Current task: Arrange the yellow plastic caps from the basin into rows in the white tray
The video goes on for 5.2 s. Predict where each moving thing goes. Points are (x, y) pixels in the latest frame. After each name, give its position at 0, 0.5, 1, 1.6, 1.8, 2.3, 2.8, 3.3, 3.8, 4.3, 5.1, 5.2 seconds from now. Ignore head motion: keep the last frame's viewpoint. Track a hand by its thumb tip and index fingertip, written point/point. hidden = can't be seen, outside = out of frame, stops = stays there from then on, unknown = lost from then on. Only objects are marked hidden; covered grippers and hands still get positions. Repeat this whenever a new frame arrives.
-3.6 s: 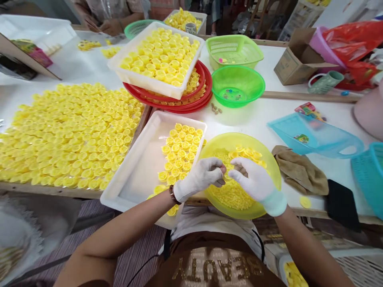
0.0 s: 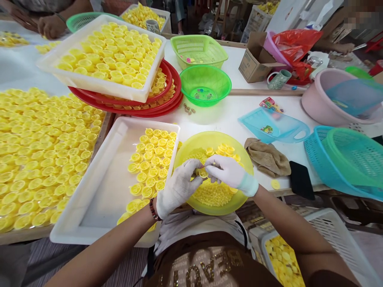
yellow plastic cap: (203, 172) (202, 172) (156, 173) (117, 183) (128, 179) stops
yellow plastic cap: hidden hidden hidden hidden (195, 159) (188, 169) (195, 171) (201, 172) (203, 172) (121, 182) (120, 194) (120, 194)
left hand: (198, 175)/(203, 170) (199, 177)/(201, 171) (156, 177)/(154, 168) (121, 182)/(124, 168) (166, 172)/(167, 162) (190, 171)/(187, 164) (197, 175)/(195, 168) (201, 178)/(203, 174) (204, 178)/(202, 170) (126, 187)/(123, 175) (175, 180)/(175, 166) (194, 182)/(196, 165)
right hand: (206, 169)/(205, 171) (207, 171)/(205, 172) (214, 174)/(211, 175) (211, 153)/(211, 155) (201, 159)/(202, 162) (199, 173)/(201, 168) (209, 175)/(205, 177) (204, 174)/(199, 173) (210, 171)/(209, 172) (210, 167)/(211, 162) (196, 176)/(187, 169) (196, 179)/(186, 173)

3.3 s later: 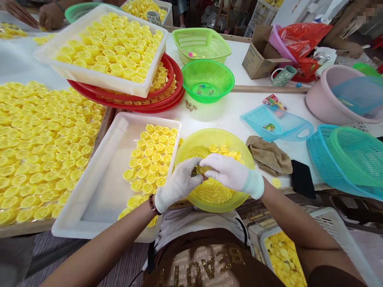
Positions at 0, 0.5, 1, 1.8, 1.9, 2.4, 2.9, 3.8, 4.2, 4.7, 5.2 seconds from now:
yellow plastic cap: (203, 169) (206, 170) (112, 182) (116, 199) stops
yellow plastic cap: hidden hidden hidden (196, 169) (197, 172) (183, 174) (195, 174) (198, 174) (144, 181) (116, 205) hidden
left hand: (203, 175)/(204, 171) (206, 175)/(204, 167) (127, 182)/(124, 171) (177, 177)/(176, 163) (196, 179)/(197, 162) (188, 179)/(186, 169) (194, 178)/(196, 176) (198, 178)/(198, 172) (148, 186)/(146, 172) (113, 209)/(117, 205) (148, 188)/(151, 181)
right hand: (206, 171)/(200, 170) (212, 168)/(211, 169) (212, 164)/(212, 159) (198, 173)/(188, 165) (198, 176)/(187, 170) (198, 191)/(201, 183) (200, 177)/(196, 176) (204, 169)/(200, 172) (216, 150)/(215, 154) (203, 165)/(200, 166) (209, 191)/(206, 191)

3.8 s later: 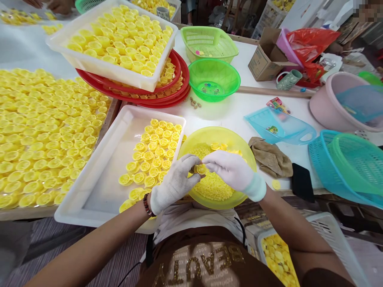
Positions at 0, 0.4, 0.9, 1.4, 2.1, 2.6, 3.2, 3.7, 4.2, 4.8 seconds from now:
yellow plastic cap: (201, 169) (148, 172) (117, 195) hidden hidden hidden hidden hidden hidden hidden
yellow plastic cap: hidden hidden (196, 161) (200, 162) (202, 162) (204, 163) (199, 165) (182, 164) (104, 207) (112, 210)
left hand: (201, 173)/(201, 168) (151, 178)/(151, 164) (115, 199)/(118, 196) (151, 181)/(154, 174) (200, 162)/(203, 160) (205, 166)/(207, 161) (199, 170)/(199, 160) (181, 171)/(182, 161) (99, 211)/(100, 205) (110, 194)/(110, 194)
right hand: (208, 165)/(203, 167) (218, 148)/(217, 152) (205, 162)/(201, 163) (210, 188)/(206, 188) (219, 162)/(214, 165) (208, 162)/(209, 162) (207, 180)/(207, 180) (217, 170)/(213, 169) (221, 150)/(224, 152) (217, 153)/(216, 154)

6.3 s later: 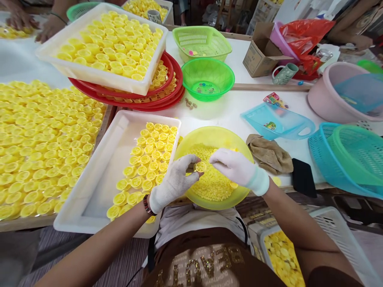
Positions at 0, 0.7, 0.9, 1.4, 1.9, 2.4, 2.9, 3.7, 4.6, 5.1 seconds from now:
yellow plastic cap: (201, 167) (194, 166) (165, 153) (137, 127) (141, 126) stops
yellow plastic cap: hidden hidden hidden hidden hidden (208, 154) (188, 159) (200, 165) (178, 161) (132, 133)
left hand: (200, 172)/(200, 163) (194, 169)/(193, 162) (166, 156)/(164, 149) (134, 131)/(136, 128) (175, 149)/(180, 146) (198, 153)/(203, 150) (189, 164)/(190, 155) (198, 170)/(199, 161) (178, 166)/(176, 158) (126, 139)/(130, 135)
right hand: (213, 164)/(209, 167) (214, 167)/(208, 168) (211, 165)/(207, 163) (219, 155)/(221, 154) (218, 151)/(218, 155) (214, 153)/(213, 156) (198, 173)/(199, 168) (208, 163)/(204, 164) (215, 160)/(211, 158) (228, 148)/(230, 152)

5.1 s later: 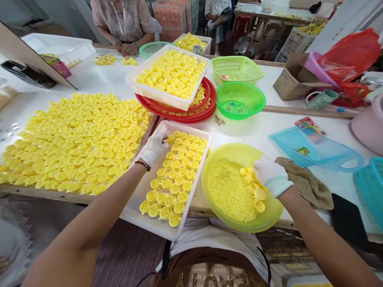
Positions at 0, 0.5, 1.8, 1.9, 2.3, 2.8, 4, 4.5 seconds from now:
yellow plastic cap: hidden hidden (215, 175) (216, 176) (227, 179) (227, 178) (168, 127) (171, 132)
left hand: (165, 143)/(168, 139) (166, 139)/(171, 136) (218, 181)/(217, 171) (218, 181)/(217, 170) (227, 186)/(227, 180) (228, 185)/(227, 175) (166, 130)/(168, 129) (168, 133)/(170, 133)
right hand: (256, 166)/(257, 170) (251, 168)/(254, 171) (223, 201)/(224, 198) (228, 201)/(227, 201) (229, 182)/(223, 180) (237, 181)/(232, 182) (230, 192)/(229, 193) (235, 186)/(233, 187)

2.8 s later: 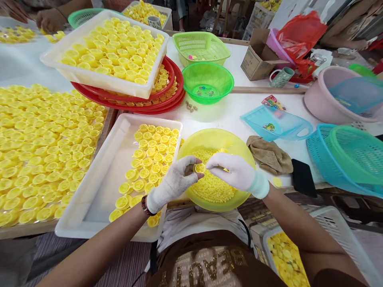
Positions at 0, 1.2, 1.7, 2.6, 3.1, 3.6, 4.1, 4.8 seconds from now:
yellow plastic cap: (200, 168) (128, 124) (135, 128) (133, 129) (125, 138) (113, 151) (122, 158) (131, 157)
left hand: (203, 175)/(201, 165) (125, 127)/(128, 125) (130, 130)/(134, 130) (129, 137)/(129, 138) (133, 128)/(130, 126) (111, 152)/(108, 159) (117, 161)/(118, 166) (122, 166)/(126, 168)
right hand: (210, 170)/(205, 171) (208, 180)/(208, 181) (212, 173)/(211, 175) (222, 159)/(221, 155) (207, 156)/(206, 155) (133, 126)/(134, 130) (131, 136)/(132, 132) (132, 139)/(134, 131)

